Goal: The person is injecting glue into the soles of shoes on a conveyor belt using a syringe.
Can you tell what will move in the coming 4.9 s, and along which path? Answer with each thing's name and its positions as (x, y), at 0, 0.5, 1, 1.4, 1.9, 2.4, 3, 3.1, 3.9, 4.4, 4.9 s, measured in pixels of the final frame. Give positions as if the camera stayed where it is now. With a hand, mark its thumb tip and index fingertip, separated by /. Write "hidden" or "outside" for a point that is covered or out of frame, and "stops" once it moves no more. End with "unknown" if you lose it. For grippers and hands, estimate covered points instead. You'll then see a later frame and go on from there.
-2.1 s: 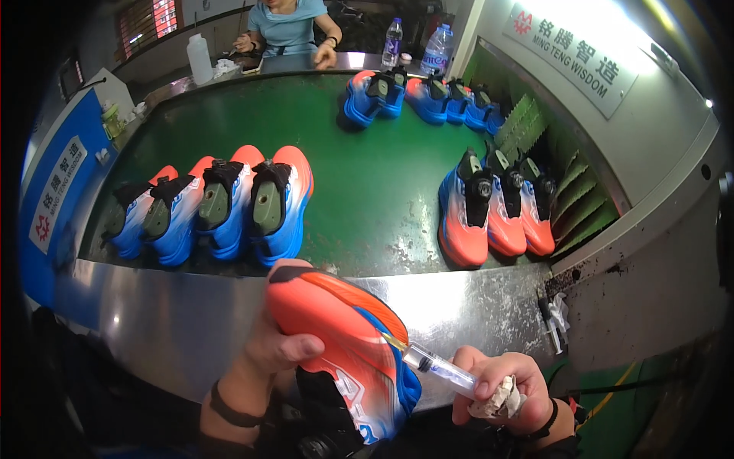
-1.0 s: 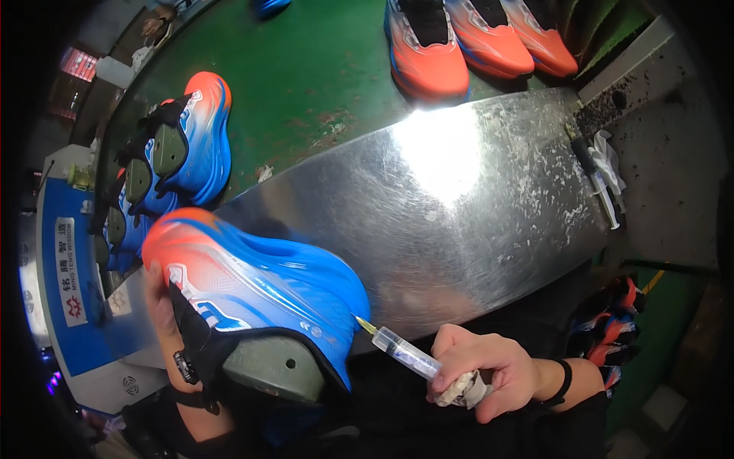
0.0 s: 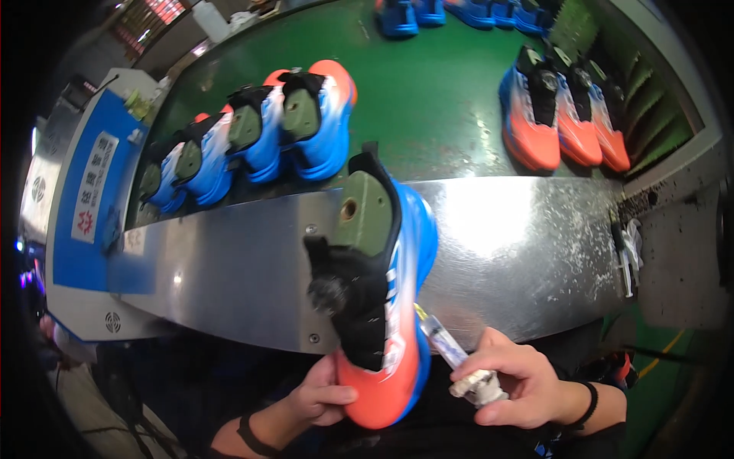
clear glue syringe with white rag: (448, 345) (537, 397) (560, 382) (543, 382) (521, 374) (547, 368) (558, 258) (558, 257) (559, 258) (576, 274) (574, 326)
orange and blue sneaker: (376, 293) (404, 276) (434, 274) (433, 268) (436, 249) (423, 259) (449, 150) (472, 96) (493, 89) stops
orange and blue sneaker: (318, 118) (318, 118) (318, 118) (318, 118) (318, 118) (318, 118) (318, 118) (318, 118) (333, 110) (435, 241) (345, 196)
left hand: (355, 398)/(374, 340) (438, 368)/(463, 331) (476, 330)/(498, 309) (486, 311)/(504, 293) (485, 305)/(506, 287) (486, 328)/(507, 304) (425, 222)/(430, 193) (456, 158)/(461, 152) (294, 137)/(303, 154) (387, 332)/(388, 356) (335, 125)/(332, 115)
right hand: (471, 424)/(453, 374) outside/(541, 438) outside/(555, 423) outside/(534, 421) (501, 410)/(509, 398) (506, 420)/(528, 397) (534, 311)/(552, 278) (531, 312)/(549, 279) (530, 308)/(549, 276) (552, 324)/(570, 288) (559, 356)/(580, 313)

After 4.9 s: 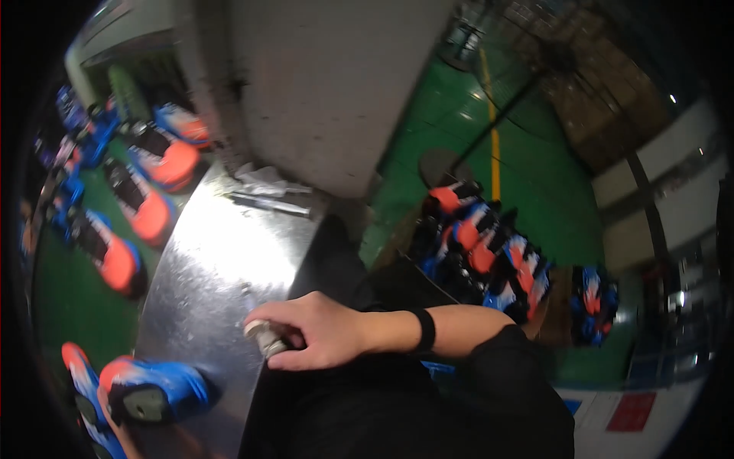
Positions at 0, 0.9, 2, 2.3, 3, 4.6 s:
clear glue syringe with white rag: (262, 334) (126, 435) (123, 439) (143, 421) (231, 400) (248, 444)
orange and blue sneaker: (151, 390) (154, 432) (152, 442) (139, 438) (153, 415) (186, 426)
left hand: (103, 366)/(98, 358) (147, 448)/(114, 403) (152, 455)/(115, 415) (135, 452)/(110, 409) (116, 428)/(115, 397) outside/(241, 433)
right hand: (281, 362)/(253, 321) outside/(123, 436) unknown

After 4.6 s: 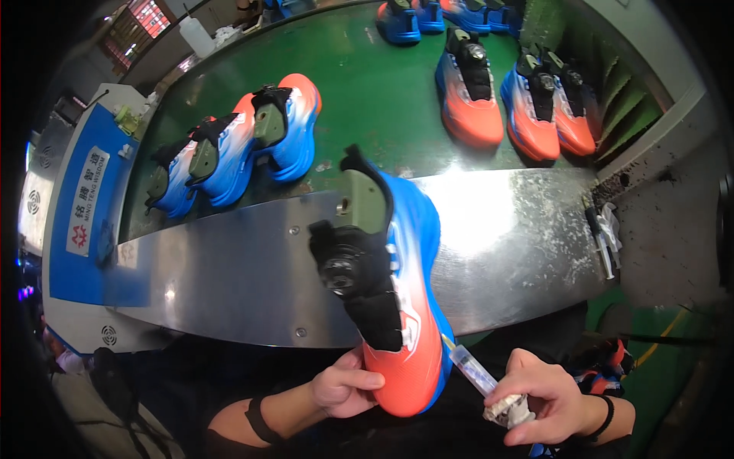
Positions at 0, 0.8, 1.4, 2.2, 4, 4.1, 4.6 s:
clear glue syringe with white rag: (475, 372) (549, 380) (526, 379) (559, 337) (529, 219) (535, 228) (564, 280)
orange and blue sneaker: (384, 281) (416, 274) (418, 265) (396, 283) (450, 94) stops
orange and blue sneaker: (286, 126) (286, 126) (286, 126) (286, 126) (397, 213) (417, 231) (390, 229)
left hand: (379, 384)/(403, 336) (468, 335)/(490, 314) (477, 305)/(503, 299) (426, 364)/(452, 337) (351, 269)/(354, 279) (384, 297)/(383, 300) (323, 166)/(326, 160)
right hand: (498, 447)/(485, 402) outside/(550, 415) (505, 427)/(518, 406) (519, 387)/(543, 364) (497, 271)/(516, 238) (509, 274)/(529, 238) (561, 314)/(560, 278)

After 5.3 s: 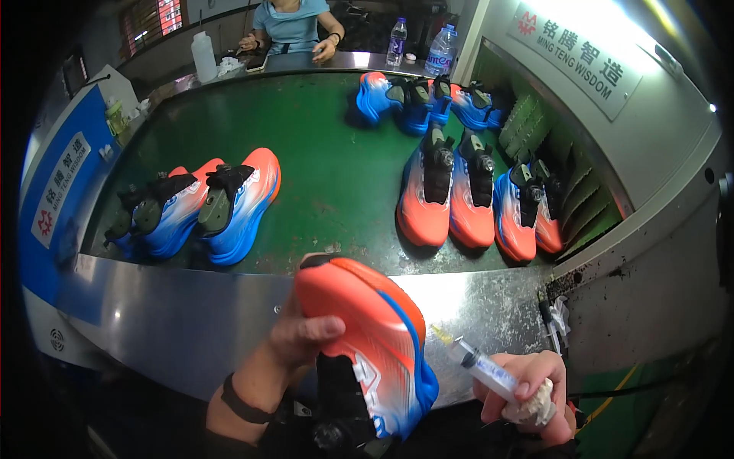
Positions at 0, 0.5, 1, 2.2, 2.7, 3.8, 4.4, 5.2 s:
clear glue syringe with white rag: (494, 375) (433, 374) (435, 373) (446, 411) (448, 411) (419, 434) (499, 456) (477, 446)
orange and blue sneaker: (367, 350) (368, 369) (360, 372) (330, 350) (307, 371) (346, 374) (374, 371) (393, 358)
left hand: (342, 331)/(350, 266) (354, 391)/(337, 302) (351, 391)/(333, 301) (278, 289)/(290, 260) (236, 302)/(250, 287) outside/(353, 418) (408, 432)/(429, 414) (435, 399)/(451, 383)
right hand: (557, 436)/(516, 387) (568, 419)/(481, 399) (566, 415)/(474, 402) (508, 449)/(465, 430) (486, 452)/(464, 428) outside/(431, 453) outside outside

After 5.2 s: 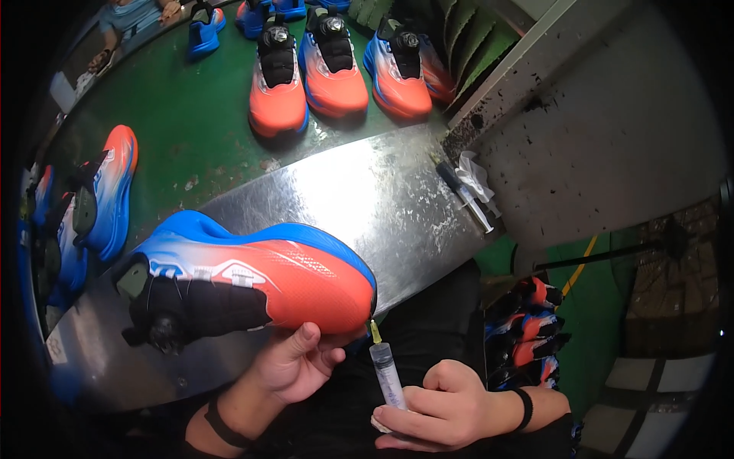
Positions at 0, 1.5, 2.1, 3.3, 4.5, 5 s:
clear glue syringe with white rag: (389, 379) (443, 295) (409, 247) (465, 232) (451, 241) (452, 252)
orange and blue sneaker: (247, 285) (226, 302) (209, 315) (270, 82) stops
orange and blue sneaker: (107, 193) (107, 193) (107, 193) (107, 193) (262, 243) (256, 238)
left hand: (308, 324)/(331, 297) (269, 362)/(314, 322) (214, 425)/(206, 361) (105, 207)/(117, 220) (177, 198)/(187, 213) (188, 170)/(179, 175)
right hand: (383, 435)/(377, 416) (417, 415)/(437, 337) (395, 317)/(405, 273) (478, 252)/(474, 249) (459, 275)/(457, 233) (451, 282)/(451, 245)

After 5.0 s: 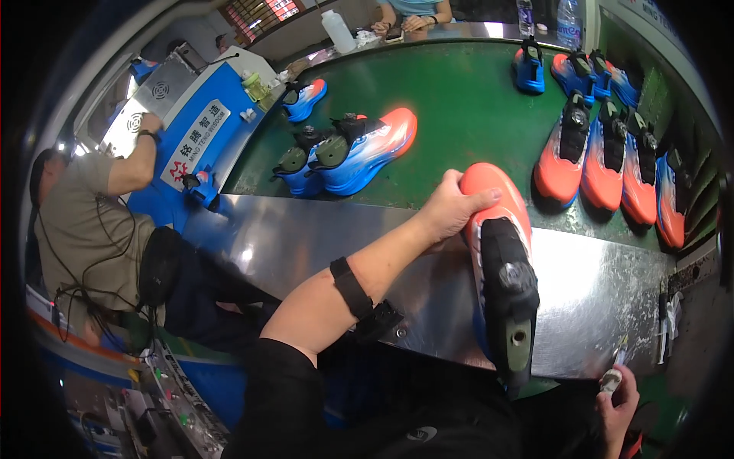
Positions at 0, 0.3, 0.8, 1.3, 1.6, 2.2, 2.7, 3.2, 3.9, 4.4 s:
clear glue syringe with white rag: (616, 369) (619, 361) (605, 325) (584, 300) (588, 302) (576, 289) (572, 283) (575, 271) (509, 272) (467, 258)
orange and blue sneaker: (502, 270) (527, 276) (491, 274) (478, 280) (475, 282) (469, 280) (464, 278) (458, 276) (450, 275) (439, 281)
left hand: (496, 190)/(475, 185) (538, 215)/(520, 179) (477, 232)/(497, 195) (464, 271)/(480, 207) (462, 275)/(477, 208) unknown
right hand: (601, 392)/(618, 364) (604, 400)/(618, 370) (608, 403)/(625, 335) (584, 352)/(606, 314) (606, 368)/(593, 302) (643, 371)/(610, 305) (644, 372)/(612, 303) (647, 358)/(611, 295) (623, 370)/(550, 296) (571, 376)/(490, 294)

